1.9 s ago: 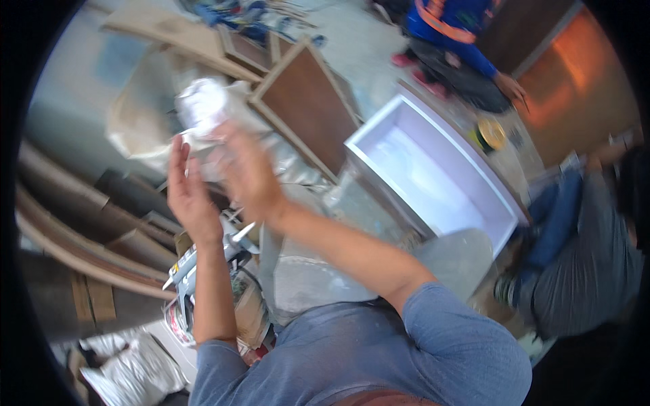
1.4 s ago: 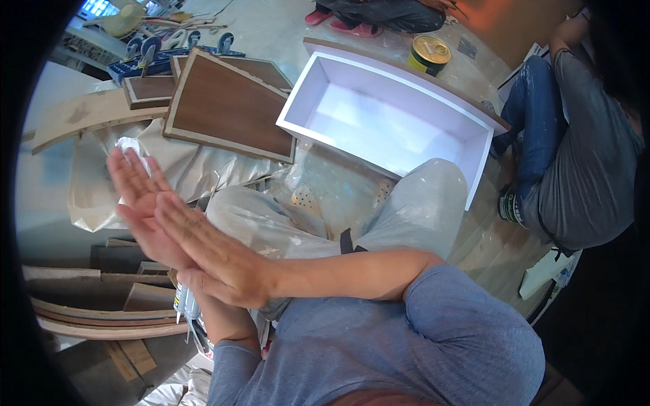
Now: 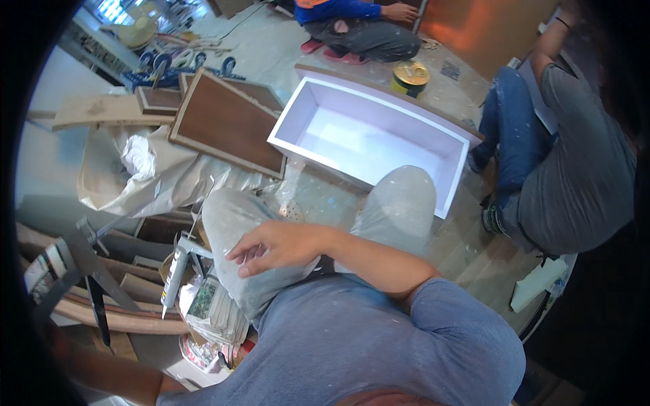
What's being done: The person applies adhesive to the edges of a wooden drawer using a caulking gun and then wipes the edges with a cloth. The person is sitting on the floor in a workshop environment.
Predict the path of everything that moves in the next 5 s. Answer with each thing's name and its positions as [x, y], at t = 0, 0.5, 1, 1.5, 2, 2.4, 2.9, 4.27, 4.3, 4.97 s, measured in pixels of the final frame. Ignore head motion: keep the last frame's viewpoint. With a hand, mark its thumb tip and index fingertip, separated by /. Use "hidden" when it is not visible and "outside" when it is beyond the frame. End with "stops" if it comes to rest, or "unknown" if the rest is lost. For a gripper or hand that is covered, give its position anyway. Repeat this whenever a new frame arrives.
grey caulking gun with black trigger: hidden [259, 94] [283, 89] [276, 90] [250, 87] [234, 98] [242, 98] [221, 114] stops
right hand: [246, 271]/[232, 253] [347, 164]/[296, 160] [336, 137]/[323, 158] [335, 143]/[322, 166] [333, 87]/[328, 89] [285, 52]/[245, 67] [324, 55]/[262, 68] [316, 117]/[317, 112] [316, 116]/[317, 111] [315, 110]/[317, 106]

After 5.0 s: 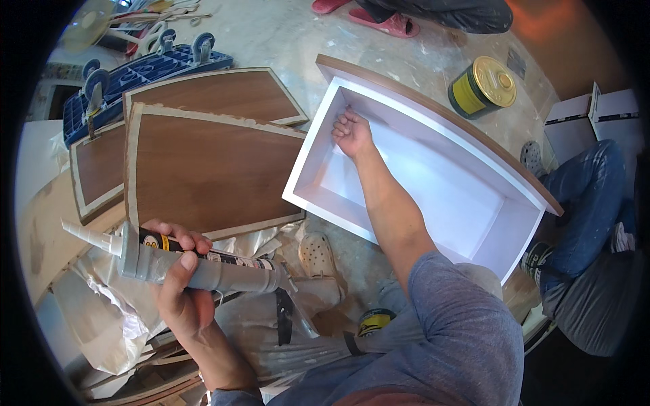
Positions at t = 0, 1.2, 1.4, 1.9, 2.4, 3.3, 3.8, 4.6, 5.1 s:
grey caulking gun with black trigger: [203, 268] [202, 268] [211, 265] [221, 255] [220, 258] [218, 263] [217, 271] [223, 264] [227, 266]
left hand: [189, 260]/[164, 224] [186, 252]/[163, 223] [192, 250]/[171, 222] [201, 240]/[178, 214] [201, 243]/[178, 216] [201, 250]/[177, 221] [199, 252]/[177, 225] [207, 248]/[182, 222] [206, 251]/[183, 224]
right hand: [345, 113]/[347, 105] [346, 117]/[344, 104] [348, 127]/[347, 121] [342, 121]/[342, 111] [347, 125]/[347, 111] [339, 115]/[342, 102] [326, 97]/[333, 83] [328, 99]/[330, 97] [311, 96]/[309, 79]

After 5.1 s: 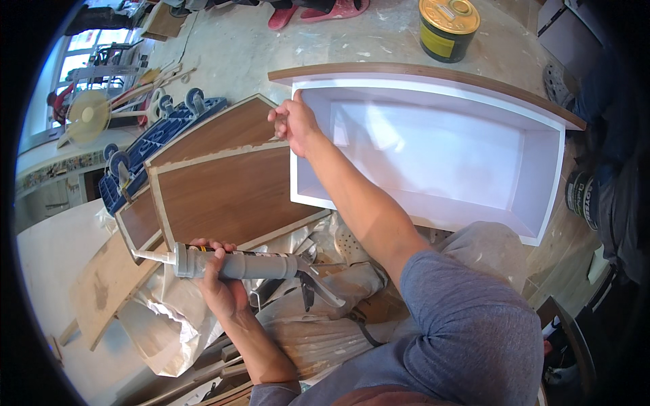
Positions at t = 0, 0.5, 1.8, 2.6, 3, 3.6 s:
grey caulking gun with black trigger: [240, 264] [171, 297] [160, 323] [161, 294] [164, 289] [217, 294]
left hand: [218, 254]/[202, 240] [139, 322]/[125, 314] [144, 354]/[120, 336] [159, 281]/[142, 278] [160, 285]/[153, 272] [195, 278]/[174, 272]
right hand: [280, 108]/[278, 94] [237, 223]/[263, 251] [240, 284]/[223, 301] outside/[129, 398] outside/[126, 389] [294, 121]/[273, 106]

